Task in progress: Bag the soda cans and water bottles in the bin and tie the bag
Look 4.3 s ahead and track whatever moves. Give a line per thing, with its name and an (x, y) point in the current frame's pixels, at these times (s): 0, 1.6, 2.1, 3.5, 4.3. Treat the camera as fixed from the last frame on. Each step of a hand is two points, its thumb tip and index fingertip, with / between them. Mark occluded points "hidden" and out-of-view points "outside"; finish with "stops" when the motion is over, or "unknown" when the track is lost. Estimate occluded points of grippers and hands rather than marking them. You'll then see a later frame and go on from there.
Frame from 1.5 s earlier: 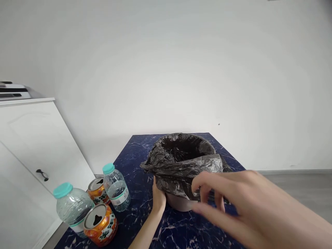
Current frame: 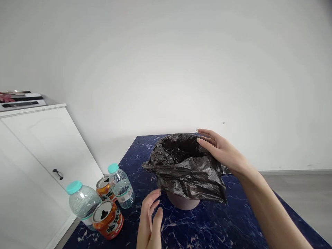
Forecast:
clear water bottle with teal cap: (121, 187) (168, 122) (188, 141) (196, 146) (196, 146)
left hand: (152, 203)/(155, 195) (159, 110)/(147, 70) (191, 125)/(199, 114) (178, 123)/(176, 124) (182, 160)/(185, 157)
right hand: (198, 139)/(196, 130) (201, 141)/(193, 133) (202, 140)/(192, 131) (202, 140)/(192, 131) (204, 129)/(196, 131)

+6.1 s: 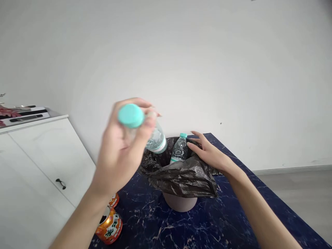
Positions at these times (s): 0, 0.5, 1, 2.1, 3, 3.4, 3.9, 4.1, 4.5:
clear water bottle with teal cap: (150, 133) (168, 145) (171, 151) stops
orange soda can: (114, 201) (114, 201) (114, 201) (114, 201) (110, 196) (110, 196) (107, 183) (100, 160) hidden
left hand: (154, 118)/(152, 108) (180, 125)/(176, 126) (160, 137)/(160, 137) (125, 152)/(128, 147) (109, 188)/(104, 184) (112, 187)/(107, 185) (108, 176)/(99, 169) (103, 160)/(82, 151) (161, 136)/(143, 108)
right hand: (188, 142)/(191, 131) (188, 143)/(188, 133) (189, 141)/(188, 131) (185, 141)/(180, 144) (187, 141)/(184, 144) (194, 139)/(192, 139) (190, 147)/(188, 139) (189, 149)/(185, 141) (189, 150)/(184, 140)

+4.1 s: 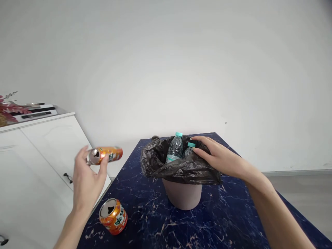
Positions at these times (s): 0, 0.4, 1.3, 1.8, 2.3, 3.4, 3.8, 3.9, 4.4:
orange soda can: (106, 155) (168, 127) hidden hidden hidden hidden hidden hidden hidden
orange soda can: (114, 216) (114, 216) (114, 216) (114, 216) (114, 216) (114, 216) (114, 216) (116, 216) (101, 180)
left hand: (108, 156)/(88, 147) (166, 133)/(149, 104) (169, 152)/(169, 145) (168, 147)/(167, 148) (165, 143)/(157, 155) (138, 170)/(132, 168) (123, 202)/(117, 192) (122, 206)/(116, 194) (110, 179)/(93, 169)
right hand: (194, 147)/(189, 139) (193, 148)/(189, 138) (194, 147)/(190, 138) (194, 147)/(189, 140) (193, 148)/(189, 141) (194, 149)/(190, 142) (193, 149)/(187, 148) (192, 150)/(187, 149) (193, 149)/(189, 152)

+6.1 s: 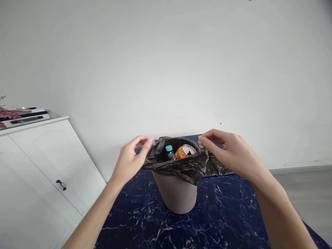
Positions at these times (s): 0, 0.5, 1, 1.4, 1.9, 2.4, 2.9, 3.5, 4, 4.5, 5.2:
black plastic bin bag: (179, 166) (179, 166) (179, 166) (179, 166) (179, 166) (179, 166) (179, 166) (182, 157) (184, 157) (185, 155) (181, 146)
left hand: (153, 140)/(154, 144) (139, 174)/(138, 188) (148, 181)/(147, 195) (149, 182)/(148, 191) (148, 181)/(148, 190) (148, 184)/(148, 193) (149, 184)/(149, 193) (146, 180)/(147, 188) (154, 140)/(151, 144) (163, 156)/(154, 154) (141, 127)/(139, 132)
right hand: (200, 138)/(200, 145) (250, 117)/(275, 155) (272, 110)/(293, 153) (253, 117)/(277, 149) (198, 134)/(206, 147) (197, 138)/(198, 147) (200, 143)/(199, 141) (211, 125)/(207, 124) (212, 125)/(207, 125) (217, 123)/(211, 124) (249, 108)/(244, 108)

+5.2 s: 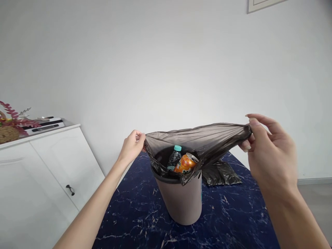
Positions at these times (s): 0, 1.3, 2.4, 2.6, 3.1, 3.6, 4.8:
black plastic bin bag: (184, 154) (180, 160) (181, 160) (181, 156) (178, 163) (186, 164) (182, 167)
left hand: (146, 135)/(144, 140) (133, 134)/(135, 143) (149, 133)/(145, 144) (140, 129)/(139, 139) (146, 137)/(146, 151) (195, 166)/(189, 147) (152, 152)/(151, 157)
right hand: (249, 119)/(244, 117) (257, 119)/(258, 117) (253, 127)/(264, 116) (261, 130)/(265, 117) (254, 119)/(260, 119) (224, 127)/(228, 128) (211, 150)/(217, 160)

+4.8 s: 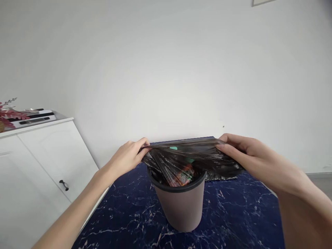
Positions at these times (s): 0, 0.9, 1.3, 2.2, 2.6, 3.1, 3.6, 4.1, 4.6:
black plastic bin bag: (181, 163) (180, 156) (179, 160) (182, 164) (188, 166) (182, 165) (179, 167) (188, 168) (180, 166)
left hand: (151, 147)/(149, 152) (157, 141)/(154, 142) (151, 149)/(150, 150) (197, 156)/(205, 154) (194, 150)/(205, 150) (169, 163)/(164, 148) (152, 150)/(151, 151) (185, 179)/(184, 165) (156, 161)/(150, 162)
right hand: (214, 145)/(218, 155) (225, 121)/(226, 136) (232, 120)/(237, 129) (239, 123)/(227, 133) (188, 146)/(184, 132) (216, 124)/(208, 138) (218, 122)/(210, 140) (222, 121)/(214, 140) (227, 117)/(218, 135)

